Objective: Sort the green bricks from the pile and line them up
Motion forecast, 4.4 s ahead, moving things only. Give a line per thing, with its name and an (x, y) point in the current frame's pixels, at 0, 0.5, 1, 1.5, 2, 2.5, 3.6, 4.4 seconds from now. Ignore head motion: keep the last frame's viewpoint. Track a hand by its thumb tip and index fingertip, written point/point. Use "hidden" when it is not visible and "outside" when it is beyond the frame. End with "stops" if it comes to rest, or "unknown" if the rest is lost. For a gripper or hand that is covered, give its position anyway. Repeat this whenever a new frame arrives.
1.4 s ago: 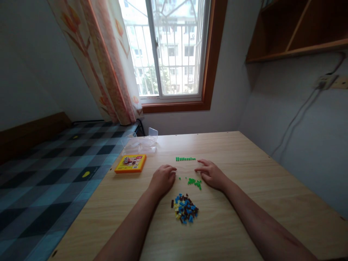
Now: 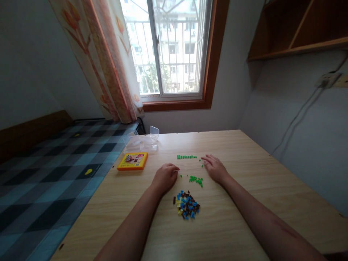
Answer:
small green brick: (200, 160) (199, 159) (199, 158) (199, 157) (198, 159) (201, 168) hidden hidden
left hand: (176, 172)/(180, 171) (176, 172)/(180, 171) (179, 174)/(181, 174) (181, 176)/(184, 178) (183, 180)/(187, 180) (181, 173)/(183, 171) (184, 177)/(186, 179) (181, 179)/(185, 181)
right hand: (205, 161)/(201, 159) (202, 159)/(200, 158) (203, 158)/(200, 156) (202, 165)/(197, 165) (200, 168)/(198, 168) (201, 163)/(200, 163) (201, 169)/(198, 169) (198, 170)/(196, 172)

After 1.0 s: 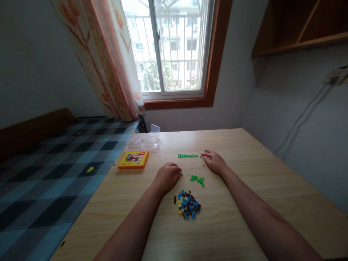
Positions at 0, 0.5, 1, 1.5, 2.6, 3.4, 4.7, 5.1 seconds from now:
small green brick: (201, 157) (200, 156) (199, 158) (203, 167) hidden hidden hidden hidden
small green brick: (203, 165) (199, 165) (199, 168) (199, 169) (199, 169) (198, 169) (197, 172) (198, 172)
left hand: (180, 173)/(182, 173) (182, 175)/(185, 177) (184, 179)/(188, 179) (182, 172)/(184, 170) (185, 176)/(187, 178) (182, 178)/(186, 180) (185, 178)/(188, 180) (181, 175)/(187, 175)
right hand: (205, 157)/(201, 155) (204, 164)/(199, 164) (201, 167)/(199, 167) (203, 162)/(201, 162) (203, 168)/(199, 168) (199, 169)/(197, 171) stops

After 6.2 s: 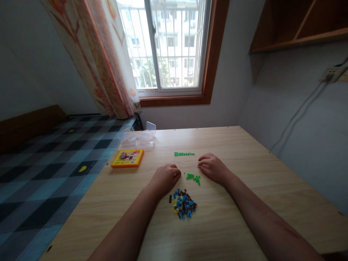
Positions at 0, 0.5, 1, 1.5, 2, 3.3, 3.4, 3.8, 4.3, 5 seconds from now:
left hand: (178, 175)/(181, 178) (179, 175)/(182, 177) (181, 176)/(182, 178) (181, 176)/(189, 176) (182, 174)/(186, 174) (180, 176)/(186, 179) (180, 176)/(186, 179) (180, 177)/(186, 179) (180, 171)/(186, 169) (185, 171)/(187, 173)
right hand: (200, 166)/(198, 168) (198, 169)/(197, 171) (200, 170)/(197, 172) (199, 174)/(192, 176) (199, 174)/(191, 175) (200, 175)/(190, 176) (200, 175)/(190, 176) (199, 176)/(190, 177) (191, 176)/(185, 173) (198, 160)/(197, 165)

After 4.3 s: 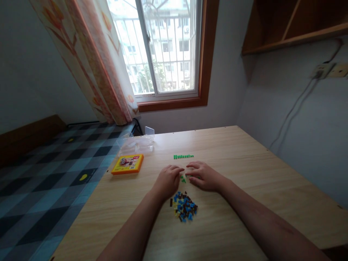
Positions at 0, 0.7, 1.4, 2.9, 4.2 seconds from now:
left hand: (180, 174)/(186, 172) (185, 174)/(187, 176) (174, 170)/(177, 171) (176, 172)/(179, 172) (180, 171)/(185, 169)
right hand: (191, 178)/(185, 176) (197, 162)/(196, 167) (198, 162)/(197, 167) (202, 173)/(198, 174) (198, 168)/(191, 168)

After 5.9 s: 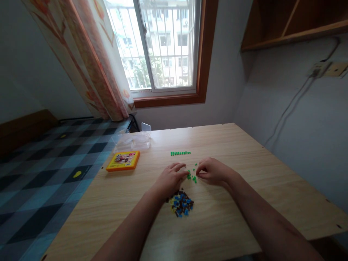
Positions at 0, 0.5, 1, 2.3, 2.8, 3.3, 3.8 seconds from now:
left hand: (184, 177)/(191, 174) (171, 165)/(176, 164) (172, 167)/(178, 167) (179, 180)/(186, 181) (185, 182)/(186, 182) (168, 167)/(169, 168) (170, 165)/(172, 164)
right hand: (200, 174)/(196, 178) (200, 177)/(195, 179) (198, 181)/(192, 181) (197, 184)/(191, 184) (197, 181)/(192, 183) (202, 162)/(201, 161) (196, 162)/(194, 160)

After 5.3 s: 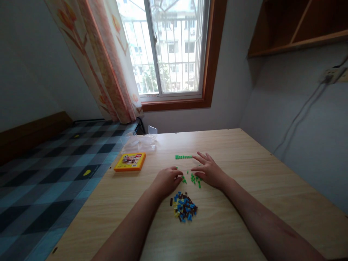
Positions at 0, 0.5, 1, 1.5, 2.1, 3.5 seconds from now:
small green brick: (182, 176) (184, 174) (177, 168) stops
left hand: (180, 178)/(184, 177) (183, 174)/(185, 177) (172, 167)/(171, 170) (173, 166)/(173, 169) (171, 167)/(172, 168) (173, 172)/(175, 164)
right hand: (196, 173)/(192, 172) (203, 165)/(199, 164) (203, 165)/(200, 166) (202, 167)/(198, 166) (201, 167)/(198, 167) (200, 162)/(197, 156)

